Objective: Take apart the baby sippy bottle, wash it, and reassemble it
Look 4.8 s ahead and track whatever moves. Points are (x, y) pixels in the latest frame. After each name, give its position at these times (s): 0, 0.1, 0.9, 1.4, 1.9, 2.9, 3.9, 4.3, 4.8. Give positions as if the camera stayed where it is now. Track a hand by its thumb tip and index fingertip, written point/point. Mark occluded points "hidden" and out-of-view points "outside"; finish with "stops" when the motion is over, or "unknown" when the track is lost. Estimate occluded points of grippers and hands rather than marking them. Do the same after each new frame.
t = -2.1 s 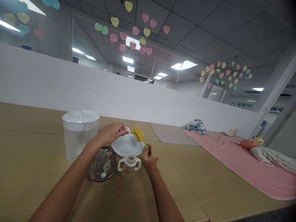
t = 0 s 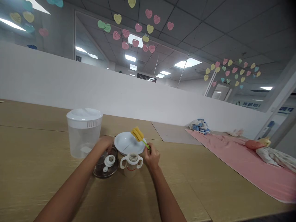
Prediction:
yellow sponge brush with green handle: (140, 137) (140, 137) (140, 137) (139, 137) (142, 136) (143, 139) (150, 155) (146, 141) (146, 141)
white screw collar with nipple: (110, 160) (110, 160) (110, 157) (112, 151) (111, 147) (114, 151) stops
weighted straw with clear disc: (105, 168) (105, 167) (105, 161) (107, 154) (113, 148) (127, 135) (107, 159) (108, 158) (108, 156)
left hand: (108, 154)/(112, 150) (108, 152)/(111, 149) (110, 144)/(112, 141) (112, 137)/(112, 134) (111, 133)/(114, 126) (129, 136)/(131, 120) (116, 150)/(124, 131) unknown
right hand: (147, 147)/(146, 145) (147, 147)/(146, 145) (147, 147)/(146, 145) (147, 147)/(146, 145) (149, 146)/(148, 144) (144, 141)/(140, 139) (143, 136)/(141, 135) (149, 142)/(149, 144) (148, 150)/(147, 152)

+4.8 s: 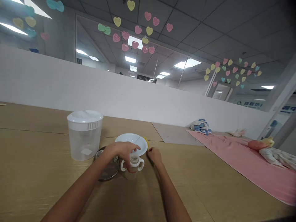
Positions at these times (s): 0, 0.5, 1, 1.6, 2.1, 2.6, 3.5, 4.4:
yellow sponge brush with green handle: (147, 142) (158, 128) (136, 138) (155, 139) (152, 143) stops
baby bottle with white handles: (133, 165) (134, 133) (121, 131) (128, 131) (141, 155) (131, 168) stops
left hand: (128, 170)/(139, 150) (136, 142)/(137, 130) (126, 134)/(133, 132) (129, 134)/(133, 124) (143, 161)/(148, 140) (133, 162)/(136, 147) (115, 151)/(114, 152) (114, 149)/(111, 151)
right hand: (149, 151)/(148, 153) (159, 140)/(156, 135) (142, 144)/(141, 140) (159, 147)/(158, 149) (156, 150)/(156, 150) (141, 139)/(139, 136) (137, 142)/(136, 144) (138, 140)/(137, 141)

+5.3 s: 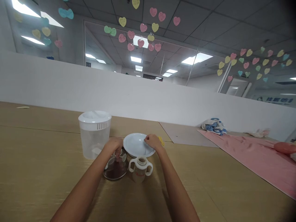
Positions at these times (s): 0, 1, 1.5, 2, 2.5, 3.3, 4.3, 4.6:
weighted straw with clear disc: (113, 158) (140, 129) (139, 128) (140, 128) (142, 131) (140, 129) (141, 127) (141, 126)
thin wire straw brush: (144, 143) (157, 112) (153, 114) (151, 114) (146, 124) hidden (147, 122) (148, 121)
left hand: (117, 157)/(119, 154) (140, 131)/(141, 133) (139, 130)/(137, 134) (142, 129)/(142, 132) (142, 132)/(143, 135) (142, 130)/(143, 134) (142, 128)/(142, 133) (142, 128)/(141, 132)
right hand: (147, 140)/(145, 142) (151, 116)/(150, 115) (149, 117)/(148, 117) (147, 120)/(145, 120) (150, 116)/(142, 128) (141, 127)/(140, 120) (155, 117)/(152, 118) (160, 115)/(156, 117)

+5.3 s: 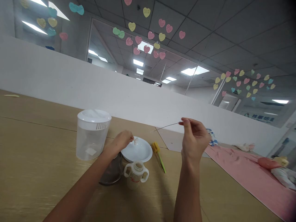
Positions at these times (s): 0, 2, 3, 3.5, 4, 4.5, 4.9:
white screw collar with nipple: hidden (114, 154) (144, 131) (150, 149) (140, 164) stops
weighted straw with clear disc: (134, 141) (139, 165) (140, 167) (140, 167) hidden hidden hidden
thin wire straw brush: (169, 125) (144, 152) stops
left hand: (132, 140)/(132, 141) (118, 153)/(117, 152) (142, 125)/(141, 131) (138, 151)/(138, 142) (139, 176)/(138, 153) (140, 176)/(136, 153) (138, 173)/(136, 162)
right hand: (185, 119)/(183, 119) (140, 163)/(145, 156) (137, 133)/(139, 117) (147, 144)/(147, 147) (141, 156)/(138, 157) (143, 162)/(139, 161) (142, 168)/(143, 174)

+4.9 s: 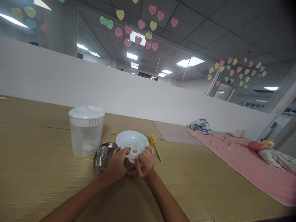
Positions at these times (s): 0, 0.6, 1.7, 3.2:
clear plastic bottle cap: (102, 154) (102, 154) (102, 154) (132, 148)
left hand: (134, 163)/(133, 153) (134, 164)/(131, 155) (131, 163)/(131, 150) (131, 157)/(136, 149)
right hand: (138, 159)/(139, 164) (140, 160)/(139, 155) (130, 154)/(135, 152) (130, 159)/(136, 143)

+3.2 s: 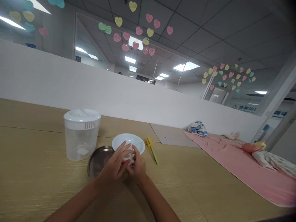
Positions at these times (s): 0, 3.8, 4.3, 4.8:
baby bottle with white handles: (128, 163) (116, 157) (116, 157) (119, 159)
clear plastic bottle cap: (128, 151) hidden hidden outside

